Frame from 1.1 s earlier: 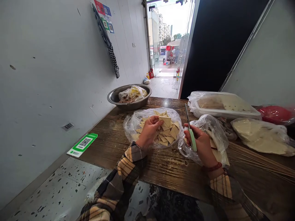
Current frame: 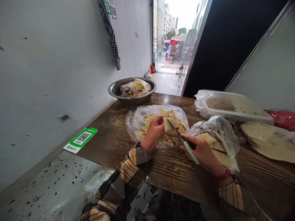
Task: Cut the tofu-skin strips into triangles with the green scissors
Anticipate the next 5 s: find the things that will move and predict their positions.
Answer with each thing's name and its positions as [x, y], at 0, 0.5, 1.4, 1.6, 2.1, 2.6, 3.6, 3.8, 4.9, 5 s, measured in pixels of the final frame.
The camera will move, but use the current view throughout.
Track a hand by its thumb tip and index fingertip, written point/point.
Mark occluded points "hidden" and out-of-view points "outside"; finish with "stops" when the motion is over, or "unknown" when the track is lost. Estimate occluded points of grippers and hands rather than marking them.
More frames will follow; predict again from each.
green-handled scissors: [184, 142] [187, 140] [187, 142] [187, 142] [187, 142] [186, 142] [185, 141] [185, 141] [192, 134] [196, 132]
small tofu-skin square: [169, 124] [174, 121] [169, 117] [170, 118] [170, 120] [169, 121] [170, 123] [170, 123] [162, 117] [157, 113]
left hand: [172, 122]/[169, 120] [174, 123]/[175, 123] [170, 119]/[167, 117] [171, 120]/[168, 119] [172, 121]/[168, 121] [169, 119]/[166, 121] [169, 121]/[168, 124] [170, 122]/[169, 125] [163, 117]/[163, 118] [159, 116]/[158, 113]
right hand: [180, 146]/[178, 136] [181, 142]/[180, 132] [182, 148]/[177, 136] [182, 148]/[177, 137] [182, 146]/[177, 139] [181, 147]/[178, 137] [181, 146]/[180, 136] [181, 147]/[179, 136] [186, 138]/[184, 130] [189, 135]/[187, 128]

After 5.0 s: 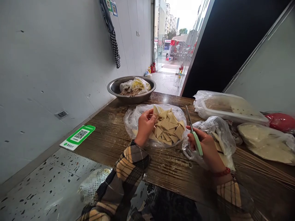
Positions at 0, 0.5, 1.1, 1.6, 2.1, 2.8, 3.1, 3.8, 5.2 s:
green-handled scissors: [194, 132] [228, 127] [237, 125] [236, 125] [193, 141] [189, 145] [190, 144] [189, 143] [186, 142]
tofu-skin strip: hidden [202, 140] [206, 138] [199, 125] [166, 118] [165, 119] [168, 122] [169, 123] [168, 128]
left hand: [158, 115]/[157, 112] [166, 118]/[167, 115] [199, 144]/[197, 140] [195, 128]/[194, 129] [165, 119]/[164, 115] [163, 120]/[162, 118] [168, 124]/[168, 123] [170, 126]/[170, 124] [171, 127]/[170, 128]
right hand: [187, 135]/[185, 128] [222, 124]/[218, 120] [232, 123]/[225, 119] [231, 123]/[222, 119] [188, 148]/[182, 137] [185, 150]/[178, 143] [184, 150]/[177, 141] [187, 149]/[176, 141] [182, 147]/[176, 141]

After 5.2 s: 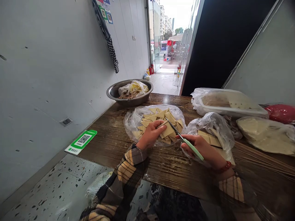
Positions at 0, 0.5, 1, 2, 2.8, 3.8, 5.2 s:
green-handled scissors: [184, 139] [193, 131] [221, 131] [238, 142] [241, 145] [258, 143] [247, 146]
tofu-skin strip: [166, 128] [165, 140] [165, 140] [165, 140] [165, 140] hidden hidden
tofu-skin strip: hidden hidden [206, 138] [212, 138] [182, 123] [176, 150] [176, 150]
tofu-skin strip: hidden hidden hidden [211, 149] [211, 149] [215, 148] [172, 137]
left hand: [167, 126]/[167, 127] [158, 122]/[160, 120] [160, 120]/[160, 119] [210, 142]/[207, 134] [178, 127]/[176, 125] [215, 139]/[218, 139] [167, 132]/[169, 131]
right hand: [179, 145]/[175, 139] [188, 135]/[184, 128] [215, 132]/[210, 125] [235, 140]/[226, 137] [238, 142]/[230, 144] [256, 139]/[243, 139] [242, 140]/[237, 138]

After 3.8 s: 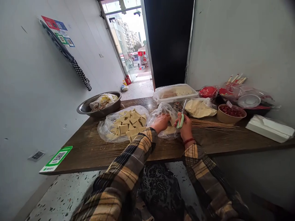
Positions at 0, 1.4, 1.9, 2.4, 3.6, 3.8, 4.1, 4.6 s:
green-handled scissors: [183, 115] [182, 119] [181, 118] [176, 117] [178, 117] [179, 117] [181, 115] [177, 106]
tofu-skin strip: [170, 129] [137, 130] [132, 133] stops
tofu-skin strip: hidden [170, 130] [170, 130] hidden [171, 127] [172, 127] [167, 126] [110, 124]
left hand: [167, 123]/[171, 122] [132, 128]/[134, 127] [167, 128]/[169, 129] [168, 131]/[168, 129] [167, 133]/[169, 131] [168, 134]/[170, 133] [161, 129]/[164, 128] [105, 125]/[113, 121]
right hand: [178, 113]/[178, 116] [176, 117]/[179, 117] [176, 116]/[178, 115] [172, 119]/[174, 115] [175, 118]/[178, 116] [175, 118]/[177, 116] [177, 118]/[181, 114] [170, 112]/[174, 103]

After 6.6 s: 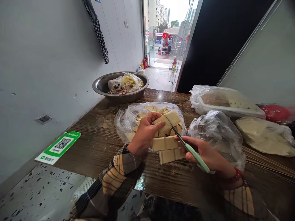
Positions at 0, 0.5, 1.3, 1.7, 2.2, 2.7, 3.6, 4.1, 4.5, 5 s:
tofu-skin strip: [167, 122] [166, 123] [164, 124] [164, 127] [159, 118] [158, 115] [165, 119] [163, 119] [163, 120] [166, 124]
left hand: [167, 122]/[162, 118] [166, 122]/[164, 122] [167, 123]/[165, 123] [170, 126]/[169, 126] [162, 118]/[161, 116] [161, 117]/[160, 116] [167, 121]/[163, 123] [166, 121]/[163, 124] [163, 118]/[161, 124] [168, 123]/[164, 128]
right hand: [182, 155]/[174, 140] [182, 155]/[173, 140] [181, 153]/[174, 142] [181, 151]/[174, 140] [181, 147]/[176, 136] [180, 151]/[175, 136] [180, 153]/[172, 140] [180, 152]/[174, 140] stops

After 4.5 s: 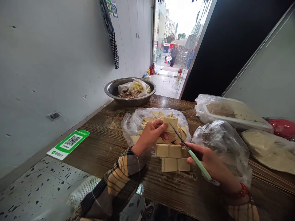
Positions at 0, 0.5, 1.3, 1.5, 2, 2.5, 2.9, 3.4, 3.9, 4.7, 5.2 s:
green-handled scissors: [189, 151] [189, 150] [186, 149] [189, 145] [194, 142] [195, 142] [194, 144] [191, 145] [189, 147] [188, 150] [188, 150]
tofu-skin strip: [170, 125] [173, 129] [172, 132] [163, 123] hidden hidden hidden hidden hidden hidden hidden
small tofu-skin square: hidden hidden hidden [173, 134] [173, 134] [173, 133] [164, 117] [167, 119] [167, 119] [170, 121] [171, 123]
left hand: [170, 123]/[168, 129] [174, 128]/[171, 133] [174, 128]/[170, 131] [165, 119]/[162, 123] [168, 129]/[171, 124] [169, 131]/[170, 131] [162, 120]/[160, 118] [161, 120]/[163, 118] [164, 121]/[162, 116] [169, 123]/[163, 122] [170, 124]/[164, 123]
right hand: [185, 159]/[181, 144] [183, 157]/[179, 144] [181, 154]/[178, 143] [182, 149]/[180, 140] [188, 145]/[185, 137] [189, 145]/[185, 137] [187, 147]/[183, 139] [185, 149]/[183, 140] [184, 153]/[182, 140] [183, 158]/[177, 145] [182, 158]/[177, 145]

